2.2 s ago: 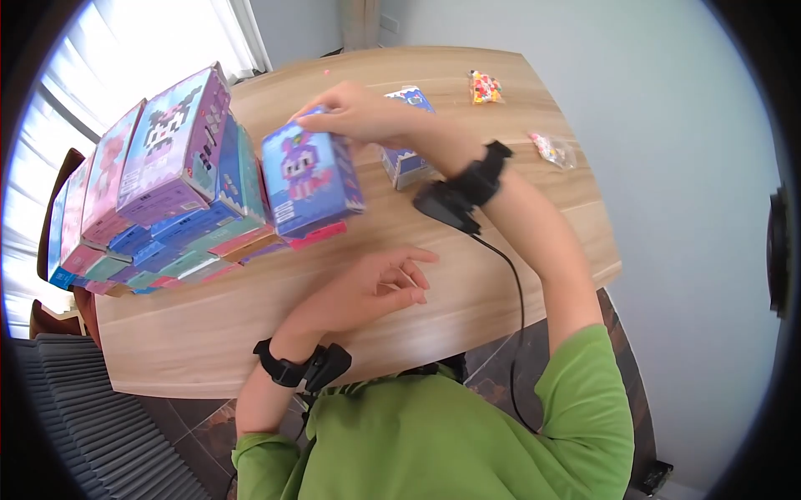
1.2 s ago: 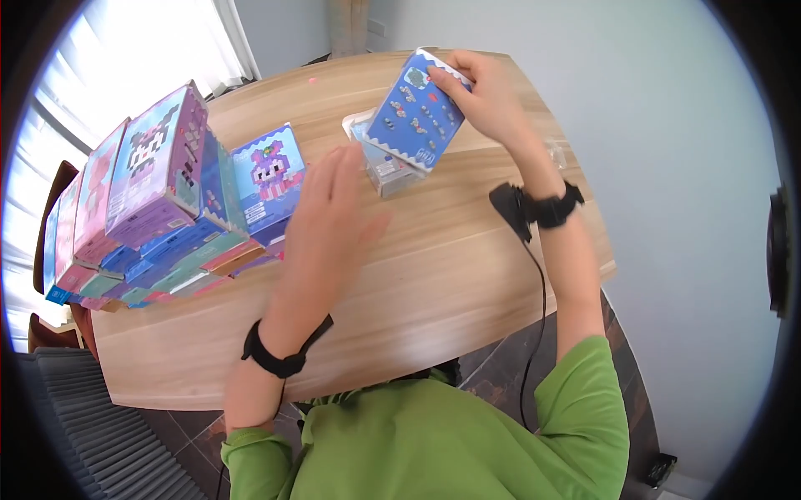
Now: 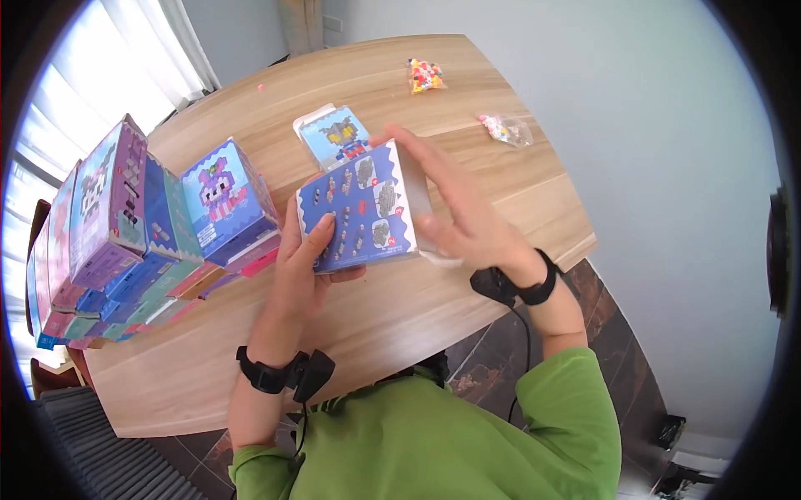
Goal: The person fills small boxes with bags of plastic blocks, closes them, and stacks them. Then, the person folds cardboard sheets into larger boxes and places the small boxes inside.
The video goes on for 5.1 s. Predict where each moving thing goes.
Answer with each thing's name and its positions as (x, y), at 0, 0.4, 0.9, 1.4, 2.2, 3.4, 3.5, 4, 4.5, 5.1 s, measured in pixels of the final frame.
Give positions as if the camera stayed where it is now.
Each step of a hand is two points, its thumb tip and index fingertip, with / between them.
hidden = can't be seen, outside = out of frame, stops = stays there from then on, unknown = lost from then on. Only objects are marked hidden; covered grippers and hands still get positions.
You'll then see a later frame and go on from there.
dark blue small box: (359, 209) (383, 236) (371, 213) (356, 206) (351, 205) (235, 172) (216, 179) (209, 187) stops
light blue box with robot picture: (335, 137) (335, 137) (335, 137) (335, 137) (335, 137) (335, 137) (335, 137) (342, 149) (357, 188) (369, 206)
bag of red and yellow blocks: (425, 76) (421, 75) (453, 55) (446, 151) hidden hidden hidden hidden hidden hidden
left hand: (330, 217)/(322, 180) (350, 239)/(350, 213) (342, 219)/(342, 204) (335, 219)/(319, 200) (322, 217)/(323, 202) (364, 292)/(367, 242) (359, 282)/(360, 237) (351, 255)/(360, 228) (341, 206)/(316, 177) (333, 206)/(326, 190)
right hand: (412, 219)/(397, 126) (431, 84)/(417, 55) (472, 42)/(455, 48) (461, 130)/(466, 125) (410, 180)/(405, 100) (229, 112)/(225, 113) (203, 119)/(200, 126) (314, 112)/(325, 94) (377, 152)/(397, 165) (437, 206)/(413, 148)

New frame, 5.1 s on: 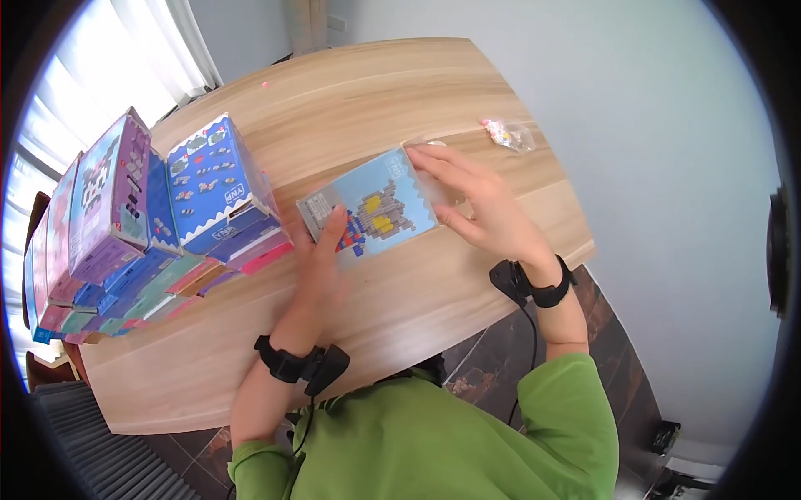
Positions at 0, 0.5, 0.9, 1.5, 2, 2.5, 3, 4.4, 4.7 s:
light blue box with robot picture: (370, 207) (382, 225) (376, 226) (364, 222) (366, 222) (365, 224) (364, 218) (364, 210) (359, 212)
bag of pink and white blocks: (507, 134) (498, 131) (501, 118) (506, 112) (483, 119) (437, 146) (423, 135) hidden hidden
left hand: (336, 207)/(328, 190) (351, 220)/(350, 207) (345, 219)/(343, 210) (334, 218)/(331, 208) (334, 218)/(333, 208) (329, 219)/(329, 207) (329, 217)/(330, 206) (331, 216)/(326, 209) (322, 218)/(326, 207)
right hand: (439, 209)/(417, 152) (495, 140)/(493, 98) (504, 131)/(503, 116) (513, 107)/(528, 107) (495, 112)/(496, 113) (457, 172)/(446, 140) (437, 140)/(430, 123) (393, 194)/(386, 186) (438, 171)/(419, 124)

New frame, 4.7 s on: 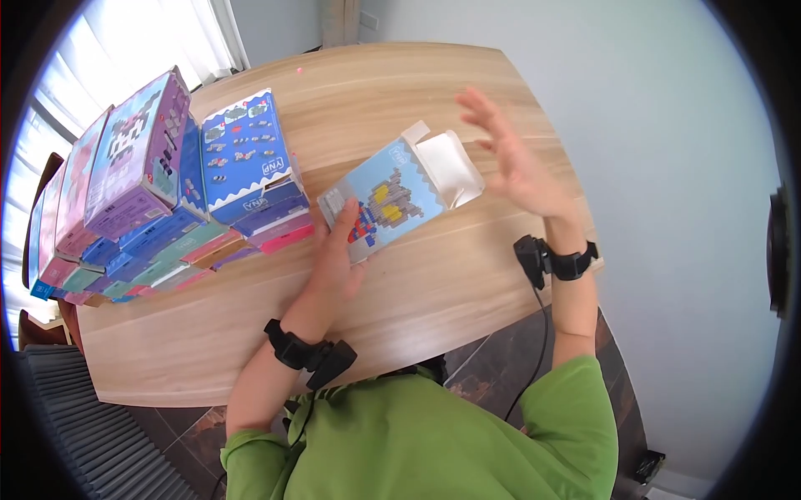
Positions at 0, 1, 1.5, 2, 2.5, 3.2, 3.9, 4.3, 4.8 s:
dark blue small box: (248, 154) (248, 154) (248, 154) (248, 154) (261, 203) (283, 207) (277, 191) stops
light blue box with robot picture: (383, 200) (377, 198) (423, 104) (248, 131) (231, 134) (272, 150) (272, 133) stops
pile of flat cardboard sheets: hidden hidden hidden hidden hidden (79, 289) (79, 289) (78, 300) (75, 308)
left hand: (348, 200)/(352, 191) (341, 200)/(339, 189) (324, 313)/(336, 293) (81, 326)/(85, 315) (76, 285)/(89, 269) (74, 260)/(95, 243) (82, 291)/(74, 277) (106, 348)/(76, 333) (104, 351)/(79, 328)
right hand: (467, 163)/(452, 119) (414, 173)/(402, 141) (442, 60)/(417, 68) (261, 56)/(264, 61) (261, 125)/(245, 143) (302, 156)/(292, 160) (325, 173)/(318, 169) (368, 272)/(361, 256) (336, 216)/(335, 203)

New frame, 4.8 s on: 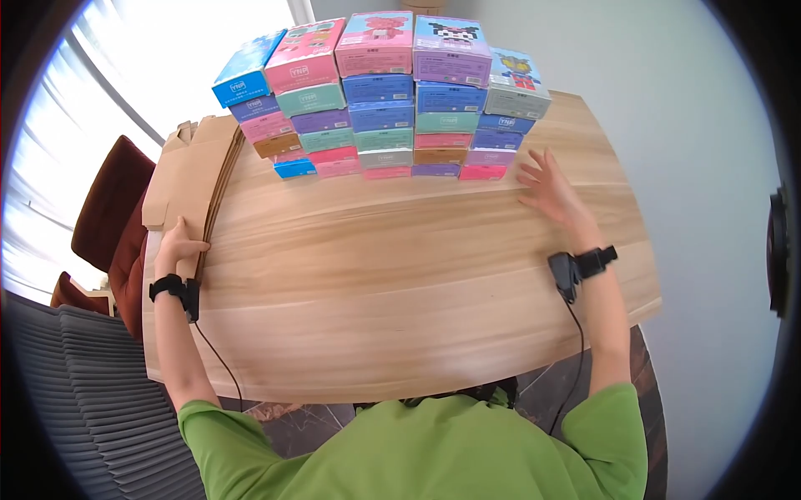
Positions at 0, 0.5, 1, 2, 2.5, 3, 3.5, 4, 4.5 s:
small box with purple character: (497, 140) (498, 140) (496, 138) (503, 79) stops
dark blue small box: (504, 124) (506, 125) (504, 121) (509, 61) stops
light blue box with robot picture: (517, 82) (520, 84) (513, 78) (523, 22) stops
stack of colourful small boxes: (379, 106) (381, 103) (379, 106) (419, 36) stops
pile of flat cardboard sheets: (192, 187) (250, 110) stops
brown cardboard box: hidden hidden hidden (201, 186) (158, 156) (351, 134) (562, 56) (524, 106) (513, 108)
left hand: (205, 246)/(178, 216) (249, 123)/(268, 121) (244, 140)/(274, 140) (172, 194)/(166, 211) (112, 137)/(118, 150) (171, 267)/(168, 251) (479, 80)/(452, 26) (476, 135)/(460, 98) (425, 55)/(450, 47)
right hand: (547, 148)/(526, 155) (534, 119)/(496, 130) (532, 112)/(489, 121) (590, 183)/(569, 194) (535, 128)/(520, 143) (466, 35)/(425, 35) (574, 134)/(575, 126) (552, 139)/(563, 102) (558, 141)/(547, 87)

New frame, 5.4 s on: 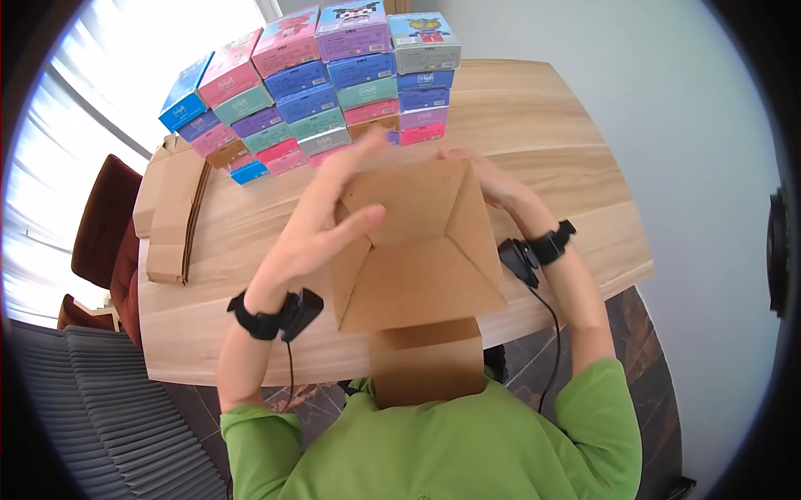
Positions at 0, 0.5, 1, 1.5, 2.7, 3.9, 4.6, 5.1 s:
brown cardboard box: (417, 247) (476, 249) (567, 78) (523, 74) (506, 69) stops
brown cardboard box: hidden hidden hidden hidden (164, 193) (170, 207) (60, 254) (367, 233)
left hand: (381, 207)/(370, 133) (430, 261)/(395, 157) (406, 240)/(421, 192) (460, 29)/outside (184, 237)/(166, 222) (160, 209)/(159, 220) (63, 371)/(54, 342) (275, 330)/(275, 292)
right hand: (441, 156)/(425, 163) (516, 189)/(512, 174) (562, 68)/(582, 61) (538, 89)/(535, 84) (541, 143)/(532, 125) (531, 204)/(526, 189) (381, 235)/(342, 187) (490, 265)/(504, 255)

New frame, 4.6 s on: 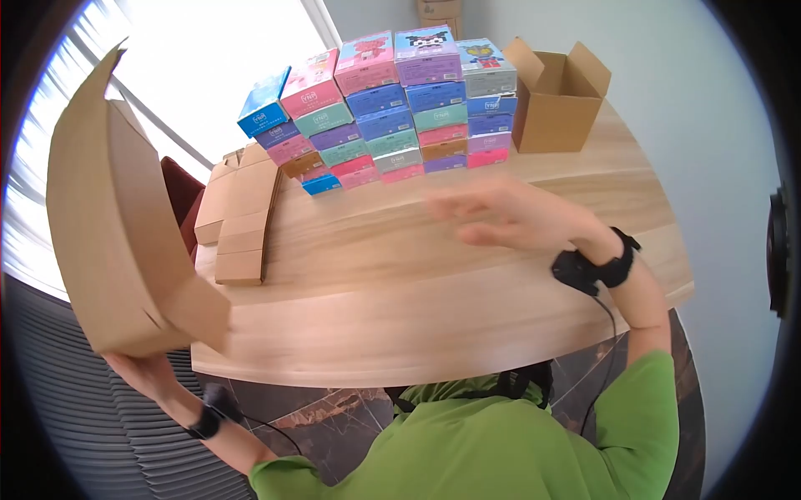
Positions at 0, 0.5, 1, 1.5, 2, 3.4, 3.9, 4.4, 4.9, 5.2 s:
brown cardboard box: (125, 231) (468, 230) (507, 233) (508, 222) (499, 217) (490, 261) (612, 240) (673, 92) (625, 114) (619, 112)
left hand: (109, 340)/(102, 312) (350, 325)/(354, 289) (416, 295)/(405, 280) (445, 233)/(444, 180) (456, 157)/(460, 129) (456, 232)/(430, 161) (505, 272)/(523, 202) (518, 285)/(543, 256) (490, 273)/(511, 244) (396, 268)/(410, 233)
right hand: (462, 241)/(428, 198) (559, 260)/(570, 253) (568, 269)/(588, 279) (567, 218)/(602, 175) (555, 236)/(537, 201) (508, 224)/(511, 234) (641, 150)/(631, 154) (686, 119)/(690, 112) (633, 122)/(628, 114) (623, 116)/(618, 107)

